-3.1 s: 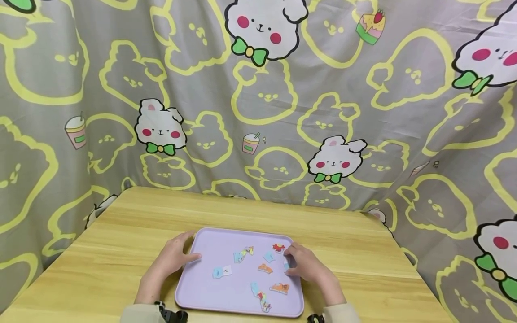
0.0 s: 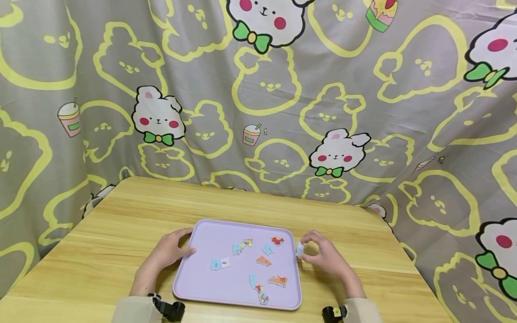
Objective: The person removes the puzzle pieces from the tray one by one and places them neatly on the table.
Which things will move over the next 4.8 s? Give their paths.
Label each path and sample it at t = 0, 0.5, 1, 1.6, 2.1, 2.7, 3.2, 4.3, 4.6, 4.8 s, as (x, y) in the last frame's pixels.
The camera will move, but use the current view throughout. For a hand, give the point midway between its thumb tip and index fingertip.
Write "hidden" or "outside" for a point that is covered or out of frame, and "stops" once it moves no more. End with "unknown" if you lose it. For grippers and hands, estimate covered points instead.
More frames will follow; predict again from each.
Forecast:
right hand: (300, 252) (304, 253) (304, 256) (303, 259) (303, 258) (303, 258) (298, 260) (281, 279) (279, 282) (278, 283)

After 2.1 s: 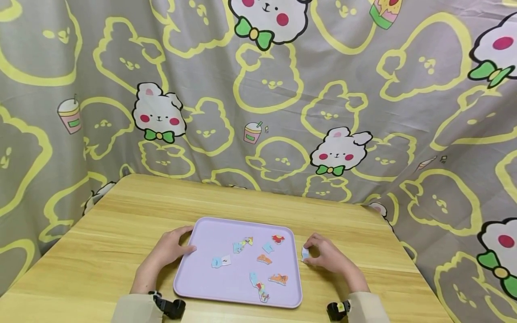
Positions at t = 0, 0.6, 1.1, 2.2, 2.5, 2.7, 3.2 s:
right hand: (304, 257) (304, 257) (298, 259) (282, 277) (280, 280) stops

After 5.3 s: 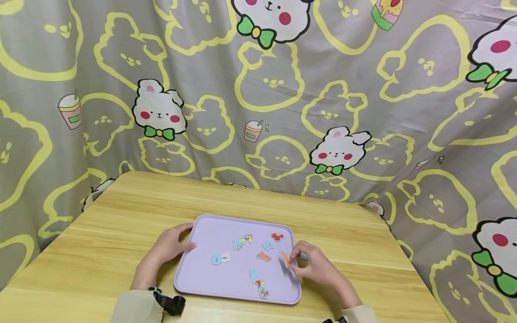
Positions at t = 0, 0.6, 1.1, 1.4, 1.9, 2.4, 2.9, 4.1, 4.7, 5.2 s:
larger orange puzzle piece: (287, 260) (301, 256) (312, 254) (316, 254) (317, 254) (316, 255) (317, 256) hidden (316, 255) (316, 255)
right hand: (291, 267) (305, 262) (316, 260) (321, 260) (324, 260) (322, 261) (322, 261) (290, 268) (265, 288) (262, 292)

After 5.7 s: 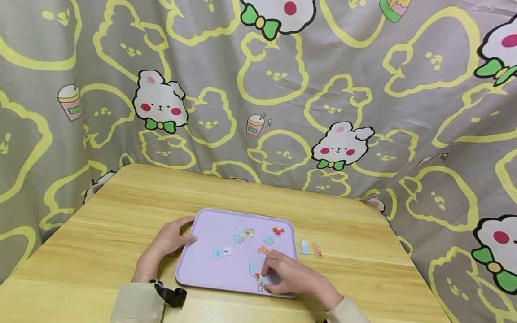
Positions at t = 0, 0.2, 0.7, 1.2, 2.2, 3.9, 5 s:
long blue multicolored puzzle piece: (258, 276) (258, 276) (258, 276) (256, 275) (255, 267) (295, 254) (321, 252)
right hand: (265, 285) (265, 285) (265, 285) (261, 285) (261, 278) (301, 264) (327, 262)

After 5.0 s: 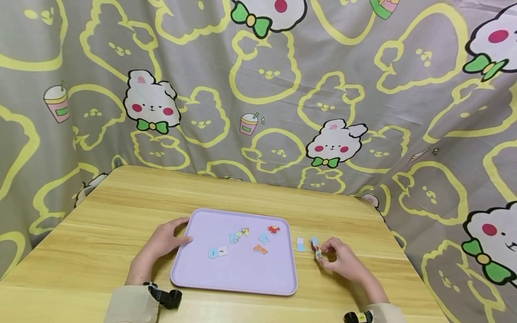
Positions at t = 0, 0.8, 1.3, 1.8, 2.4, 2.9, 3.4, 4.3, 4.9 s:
right hand: (322, 259) (331, 260) (330, 259) (329, 259) (314, 253) (295, 246) (274, 248) (257, 249) (259, 251)

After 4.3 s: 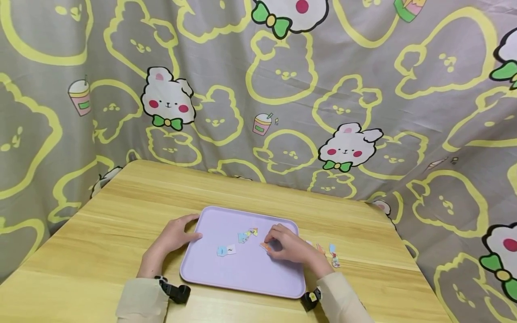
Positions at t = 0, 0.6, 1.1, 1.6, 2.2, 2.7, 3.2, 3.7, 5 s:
small orange puzzle piece: (267, 247) (266, 247) (266, 244) (270, 242) (282, 242) (297, 244) (312, 247) (323, 249) (344, 256)
right hand: (266, 250) (268, 252) (268, 248) (272, 248) (284, 249) (298, 249) (313, 252) (326, 254) (349, 260)

